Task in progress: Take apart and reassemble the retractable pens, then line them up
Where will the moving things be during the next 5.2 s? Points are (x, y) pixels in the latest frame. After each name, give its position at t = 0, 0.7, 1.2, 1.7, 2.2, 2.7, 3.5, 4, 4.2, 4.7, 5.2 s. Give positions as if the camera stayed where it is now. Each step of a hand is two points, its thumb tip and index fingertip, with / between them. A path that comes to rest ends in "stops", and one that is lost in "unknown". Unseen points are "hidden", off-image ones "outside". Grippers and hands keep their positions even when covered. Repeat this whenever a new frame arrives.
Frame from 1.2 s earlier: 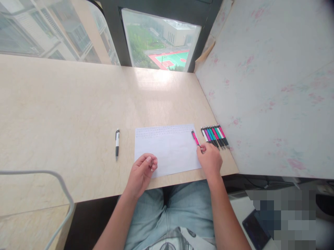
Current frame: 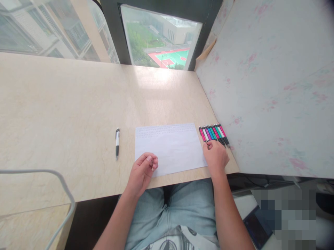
white pen barrel with black clip: (117, 140) (117, 140) (117, 140) (130, 143) (153, 159) (153, 156) (148, 167) (151, 167) (151, 167) (148, 166) (148, 163)
small silver pen tip: (117, 158) (117, 158) (124, 163) (132, 168) hidden hidden hidden hidden hidden (178, 166) hidden
black rubber pen grip: (117, 150) (117, 150) (117, 150) (131, 159) (166, 167) (165, 163) (168, 169) (169, 168) (168, 169) (166, 166) (166, 164)
left hand: (152, 158)/(155, 159) (153, 160)/(155, 159) (123, 147)/(118, 141) (132, 149)/(130, 140) (158, 163)/(157, 158) (158, 160)/(157, 154) (163, 168)/(169, 167) (162, 166)/(166, 166) (162, 166)/(166, 166) (159, 165)/(163, 164) (159, 164)/(161, 163)
right hand: (207, 144)/(208, 146) (193, 149)/(193, 150) (193, 154)/(189, 148) (179, 159)/(179, 150) (173, 166)/(170, 179) (173, 164)/(171, 176) (175, 164)/(175, 178) (178, 162)/(179, 177) (176, 166)/(178, 179) (174, 170)/(172, 165) (174, 164)/(172, 161)

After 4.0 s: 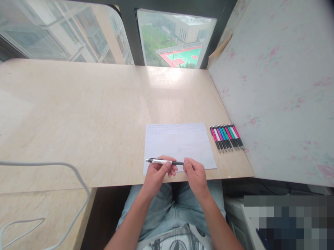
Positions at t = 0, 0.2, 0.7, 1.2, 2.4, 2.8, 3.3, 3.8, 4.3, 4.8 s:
white pen barrel with black clip: (161, 161) (161, 161) (159, 160) (159, 157) (151, 152) (149, 152) (155, 155) (153, 152) stops
small silver pen tip: hidden hidden (187, 162) hidden (174, 142) (171, 142) stops
black rubber pen grip: (178, 163) (177, 164) (175, 161) (175, 159) (166, 152) (165, 152) (170, 156) (180, 154) (178, 144) (172, 143)
left hand: (171, 161)/(175, 161) (171, 161)/(175, 162) (169, 160)/(172, 159) (168, 159)/(170, 158) (159, 153)/(161, 152) (159, 152)/(161, 152) (166, 158)/(167, 156) (161, 154)/(164, 152) stops
right hand: (187, 159)/(188, 173) (185, 163)/(186, 175) (183, 166)/(181, 161) (183, 160)/(181, 157) (175, 144)/(172, 144) (174, 146)/(170, 141) (173, 157)/(172, 159) (181, 158)/(180, 154) (181, 146)/(179, 146) (182, 145)/(176, 149)

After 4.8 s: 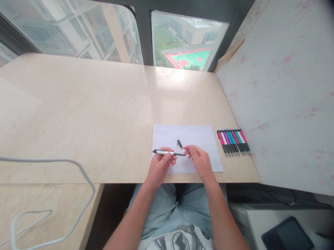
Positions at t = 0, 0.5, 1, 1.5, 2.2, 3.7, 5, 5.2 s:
white pen barrel with black clip: (163, 152) (169, 154) (169, 153) (169, 153) (169, 153) (165, 149) (154, 144) (156, 144)
black plastic pen tube: (180, 154) (183, 159) (186, 159) (184, 159) (185, 158) (190, 151) (190, 139) (186, 139)
thin ink refill: hidden hidden hidden hidden hidden (180, 151) (167, 143) (169, 144)
left hand: (172, 153)/(173, 152) (174, 156)/(175, 154) (174, 155)/(175, 154) (174, 155)/(176, 154) (174, 155)/(175, 154) (169, 150)/(171, 148) (157, 145)/(158, 143) (158, 146)/(160, 143)
right hand: (191, 146)/(184, 150) (187, 160)/(183, 166) (186, 161)/(186, 157) (189, 160)/(187, 159) (189, 161)/(188, 159) (195, 152)/(192, 151) (195, 142)/(195, 140) (189, 141)/(190, 143)

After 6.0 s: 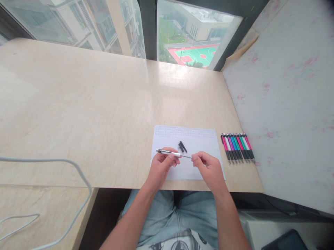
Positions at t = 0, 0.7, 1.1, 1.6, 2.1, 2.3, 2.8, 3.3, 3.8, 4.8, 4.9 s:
white pen barrel with black clip: (169, 153) (161, 149) (163, 150) (168, 152) (164, 150) (164, 150) (168, 153) (171, 155) (166, 152) stops
thin ink refill: (186, 157) (181, 152) (181, 153) (185, 160) (195, 150) (189, 148) stops
left hand: (174, 155)/(177, 154) (170, 151)/(167, 148) (171, 151)/(169, 149) (176, 155)/(175, 152) (170, 152)/(169, 149) (172, 152)/(170, 149) (174, 155)/(173, 152) (177, 157)/(175, 155) (171, 154)/(170, 152) stops
right hand: (193, 156)/(193, 165) (198, 156)/(197, 158) (190, 146)/(189, 150) (193, 165)/(189, 166) (200, 158)/(198, 160) (195, 154)/(193, 154) (184, 156)/(179, 157) (183, 157)/(180, 159) (189, 159)/(187, 157) (189, 158)/(185, 157) (185, 159)/(182, 158)

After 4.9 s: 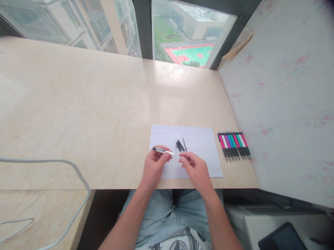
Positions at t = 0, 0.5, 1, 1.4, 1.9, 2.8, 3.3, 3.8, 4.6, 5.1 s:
white pen barrel with black clip: (164, 151) (171, 156) (182, 151) (192, 146) (191, 146) (191, 146) (191, 147) (175, 160) (164, 154) (165, 154)
left hand: (169, 153)/(168, 151) (173, 155)/(171, 150) (176, 157)/(176, 152) (173, 154)/(175, 153) (171, 155)/(175, 155) (176, 163)/(178, 167) (176, 164)/(179, 167) (181, 165)/(180, 162) (168, 156)/(170, 155) (169, 156)/(170, 155)
right hand: (182, 158)/(179, 157) (180, 163)/(177, 163) (184, 162)/(181, 161) (196, 154)/(195, 156) (204, 157)/(202, 162) (200, 157)/(198, 162) (196, 154)/(196, 155) (186, 169)/(181, 167) (189, 149)/(186, 145) (190, 148)/(187, 148)

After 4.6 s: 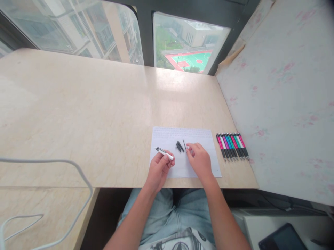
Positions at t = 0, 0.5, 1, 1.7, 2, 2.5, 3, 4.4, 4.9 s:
thin ink refill: (185, 146) (185, 146) (185, 146) (185, 146) (185, 146) (185, 148) (185, 147) (183, 162) (180, 161)
right hand: (189, 150)/(186, 146) (190, 149)/(186, 149) (183, 159)/(180, 161) (178, 160)/(176, 163) (187, 156)/(185, 158) (192, 157)/(191, 160) (191, 152)/(190, 155) (191, 166)/(188, 167) (186, 164)/(186, 170)

